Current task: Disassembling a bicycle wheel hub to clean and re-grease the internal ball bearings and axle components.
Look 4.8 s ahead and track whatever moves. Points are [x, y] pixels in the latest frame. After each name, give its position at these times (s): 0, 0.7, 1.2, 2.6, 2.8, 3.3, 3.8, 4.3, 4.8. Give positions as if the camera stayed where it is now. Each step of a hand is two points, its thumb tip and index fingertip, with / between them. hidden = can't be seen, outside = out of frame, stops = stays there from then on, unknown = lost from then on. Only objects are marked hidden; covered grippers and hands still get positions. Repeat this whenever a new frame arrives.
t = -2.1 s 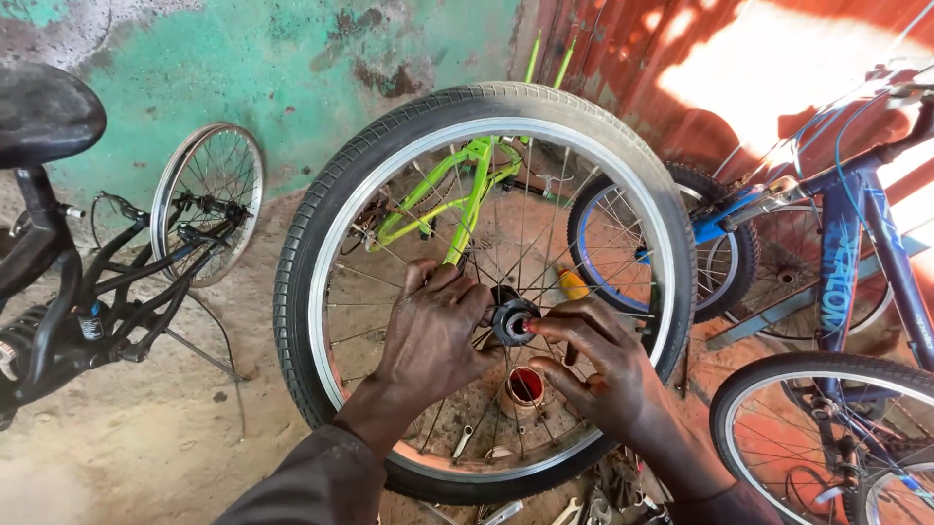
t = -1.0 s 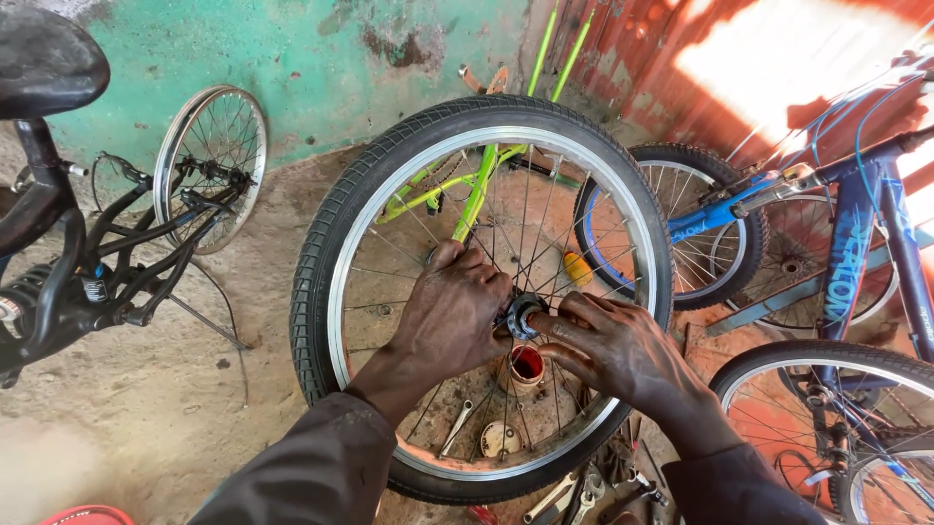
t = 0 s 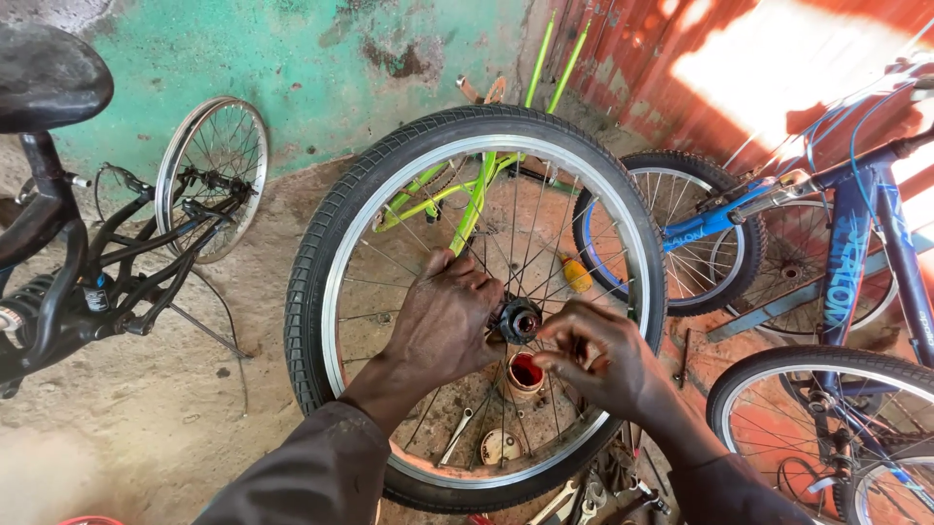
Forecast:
bicycle wheel with black tire and silver rim: [482, 311] [543, 303] [469, 299] [407, 271] [404, 268] [390, 278] [388, 287] [399, 290] [399, 284]
left hand: [497, 329]/[487, 310] [533, 358]/[502, 308] [496, 327]/[470, 316] [440, 320]/[430, 306] [443, 322]/[428, 309] [436, 325]/[416, 306] [446, 322]/[421, 312] [448, 329]/[427, 313] [439, 320]/[423, 303]
right hand: [538, 350]/[537, 322] [572, 314]/[629, 275] [608, 311]/[612, 270] [506, 393]/[508, 359] [508, 400]/[509, 360] [506, 424]/[516, 412] [467, 485]/[479, 450] [483, 468]/[489, 450] [584, 376]/[590, 367]

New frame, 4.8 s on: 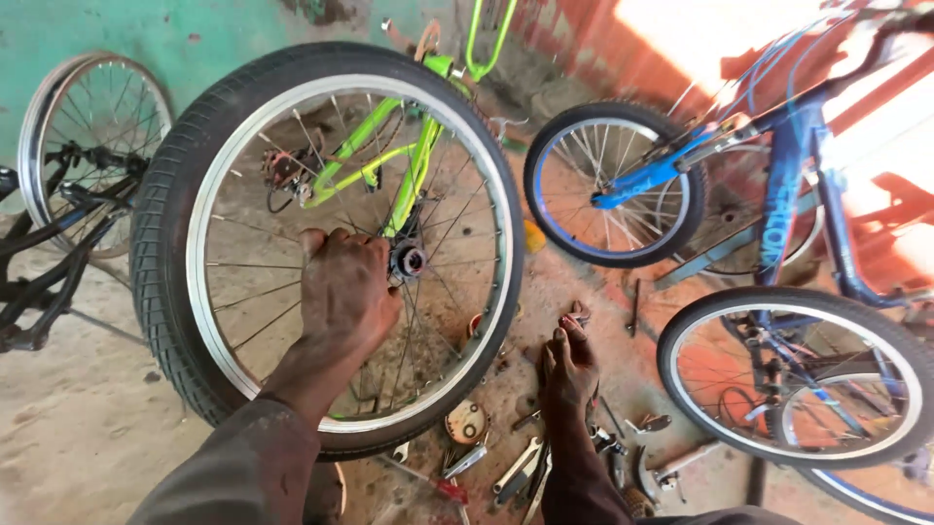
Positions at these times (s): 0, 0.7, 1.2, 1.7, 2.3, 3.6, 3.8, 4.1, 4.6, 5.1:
bicycle wheel with black tire and silver rim: [347, 251] [346, 258] [353, 259] [364, 256] [418, 291] [436, 313] [437, 309] [435, 301] [415, 292] [341, 327]
left hand: [398, 288]/[377, 270] [398, 299]/[387, 272] [406, 298]/[388, 272] [399, 301]/[389, 275] [447, 301]/[429, 282] [466, 335]/[444, 306] [477, 341]/[447, 308] [463, 322]/[447, 299] [452, 314]/[430, 291] [382, 349]/[377, 340]
right hand: [557, 332]/[563, 322] [452, 439]/[462, 435] [453, 446]/[462, 427] [479, 413]/[481, 399] [585, 274]/[589, 261] [488, 353]/[484, 323] [478, 358]/[483, 323] [486, 357]/[487, 314] [504, 322]/[500, 296] [497, 373]/[490, 333]

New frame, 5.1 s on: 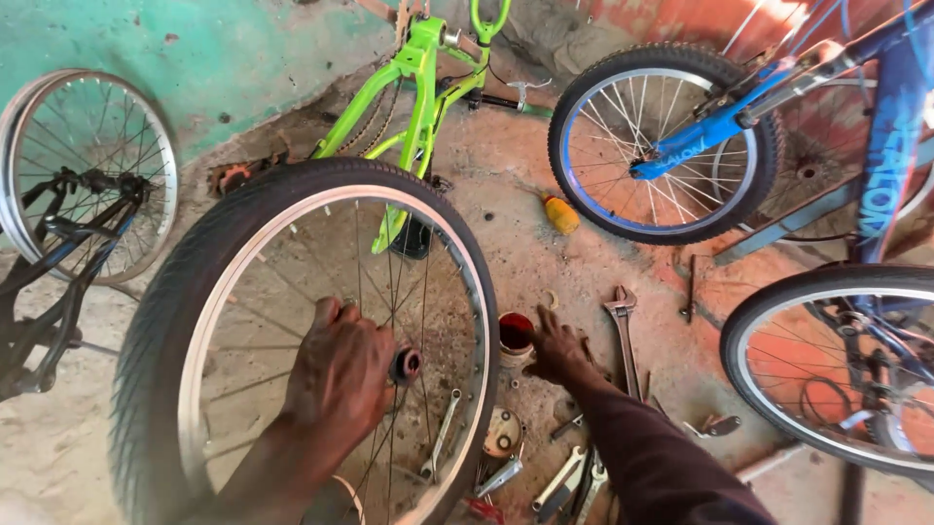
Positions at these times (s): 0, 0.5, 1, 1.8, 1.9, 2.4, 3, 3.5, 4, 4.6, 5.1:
bicycle wheel with black tire and silver rim: [328, 357] [304, 347] [314, 362] [328, 345] [323, 355] [325, 367] [332, 363] [330, 366] [331, 369] [335, 369] [384, 365]
left hand: [378, 377]/[371, 368] [373, 395]/[366, 365] [371, 358]/[378, 372] [389, 368]/[388, 370] [384, 371]/[379, 375] [375, 369]/[375, 380] [375, 377]/[381, 371] [376, 377]/[379, 381] [381, 384]/[386, 375] [380, 382]/[388, 370] [434, 393]/[400, 363]
right hand: [530, 372]/[521, 328] [507, 361]/[510, 325] [514, 355]/[537, 327] [509, 353]/[519, 318] [517, 346]/[532, 319] [500, 432]/[494, 420] [490, 437]/[488, 420] [498, 428]/[498, 415] [494, 435]/[494, 420] [495, 415]/[507, 411] [574, 279]/[574, 286]

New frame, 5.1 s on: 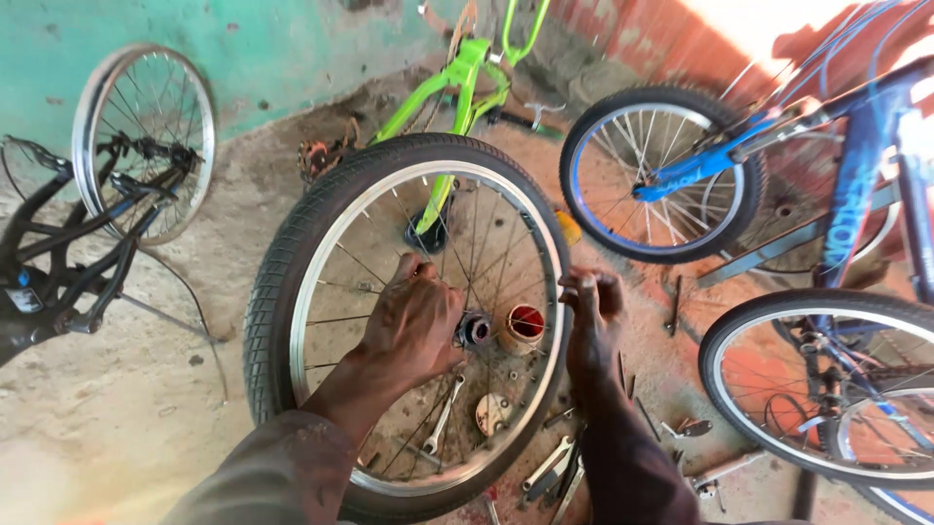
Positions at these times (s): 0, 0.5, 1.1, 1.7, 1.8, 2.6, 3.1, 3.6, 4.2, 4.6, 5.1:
bicycle wheel with black tire and silver rim: [420, 328] [495, 305] [553, 331] [509, 263] [497, 257] [446, 260] [448, 267] [453, 269] [446, 260] stops
left hand: [461, 356]/[435, 327] [492, 356]/[477, 305] [553, 383]/[517, 373] [522, 332]/[504, 318] [511, 327]/[493, 318] [475, 334]/[462, 316] [475, 336]/[465, 319] [491, 338]/[474, 315] [471, 339]/[461, 316] stops
right hand: [586, 275]/[584, 282] [590, 275]/[580, 273] [712, 246]/[619, 235] [568, 337]/[581, 297] [541, 348]/[550, 304] [509, 355]/[511, 304] [515, 345]/[510, 305] [501, 341]/[499, 316] [494, 376]/[499, 308] [490, 393]/[498, 311] [493, 375]/[499, 307]

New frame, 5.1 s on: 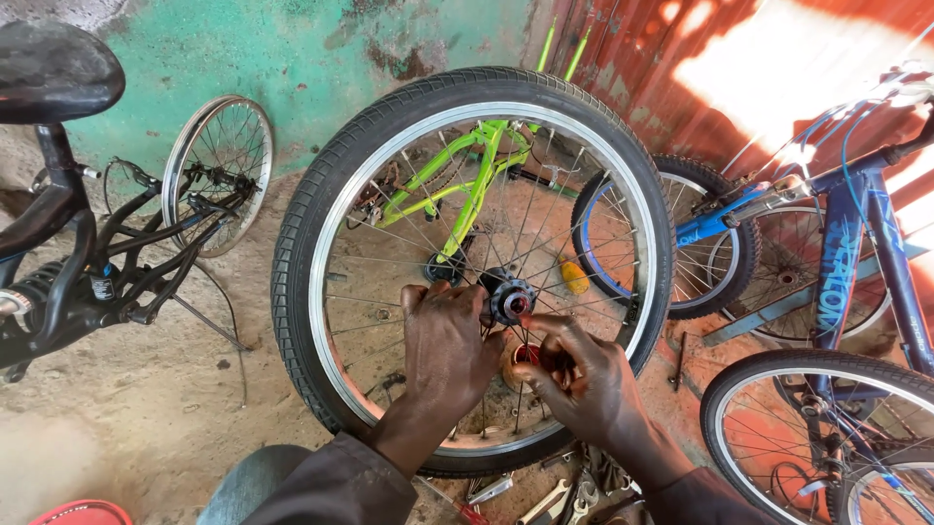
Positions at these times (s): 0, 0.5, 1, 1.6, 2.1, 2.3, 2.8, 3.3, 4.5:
bicycle wheel with black tire and silver rim: [479, 277] [479, 282] [478, 273] [441, 275] [409, 322] [398, 320] [404, 318] [400, 311] [419, 326]
left hand: [496, 337]/[485, 317] [505, 336]/[486, 317] [497, 337]/[486, 319] [468, 327]/[456, 301] [432, 349]/[432, 352] [416, 351]/[425, 355] [441, 364]/[439, 336] [434, 325]/[429, 338] [434, 337]/[434, 345]
right hand: [514, 369]/[523, 312] [497, 384]/[520, 301] [526, 357]/[526, 303] [588, 301]/[587, 286] [535, 393]/[542, 362] [518, 354]/[535, 359] [525, 362]/[538, 363] [512, 444]/[510, 431] [527, 445]/[526, 442]

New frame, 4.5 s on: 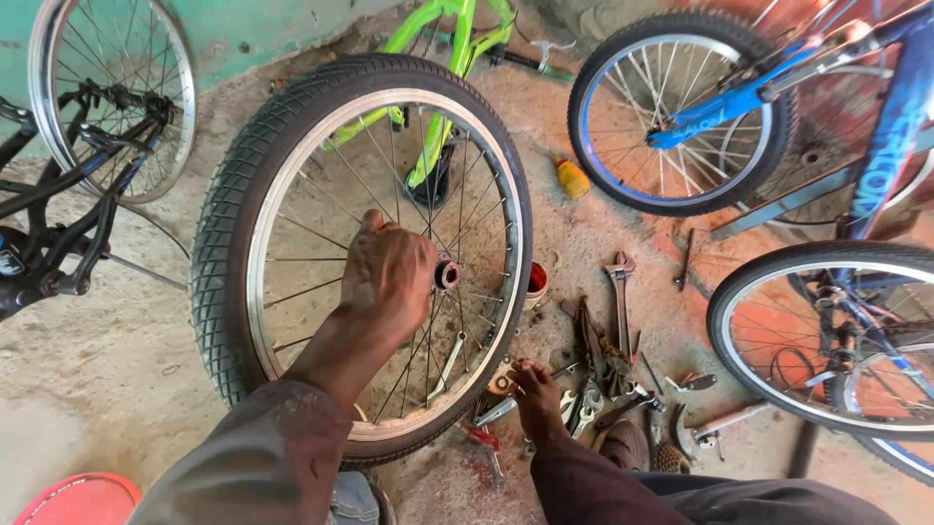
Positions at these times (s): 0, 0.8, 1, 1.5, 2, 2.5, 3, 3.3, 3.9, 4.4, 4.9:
bicycle wheel with black tire and silver rim: [379, 262] [399, 272] [402, 284] [402, 296] [409, 304] [416, 308] [418, 308] [419, 307] [423, 307] [462, 280] [510, 278]
small steel ball bearings: hidden [603, 265] [596, 249] [603, 249] [607, 247] [612, 245] [617, 251] [622, 250] [611, 248] [605, 240] [646, 223]
left hand: [401, 273]/[400, 284] [410, 247]/[417, 270] [411, 254]/[417, 276] [421, 288]/[424, 309] [435, 312]/[430, 313] [445, 326]/[435, 314] [438, 320]/[436, 314] [443, 325]/[437, 313] [447, 319]/[439, 312] [477, 312]/[471, 278] [522, 262]/[490, 224]
right hand: [524, 366]/[524, 362] [627, 261]/[606, 265] [620, 235]/[599, 250] [620, 237]/[605, 249] [622, 243]/[613, 246] [623, 248]/[611, 242] [632, 243]/[612, 248] [636, 232]/[611, 244] [621, 238]/[605, 243] [593, 246]/[585, 252] [757, 172]/[648, 218]

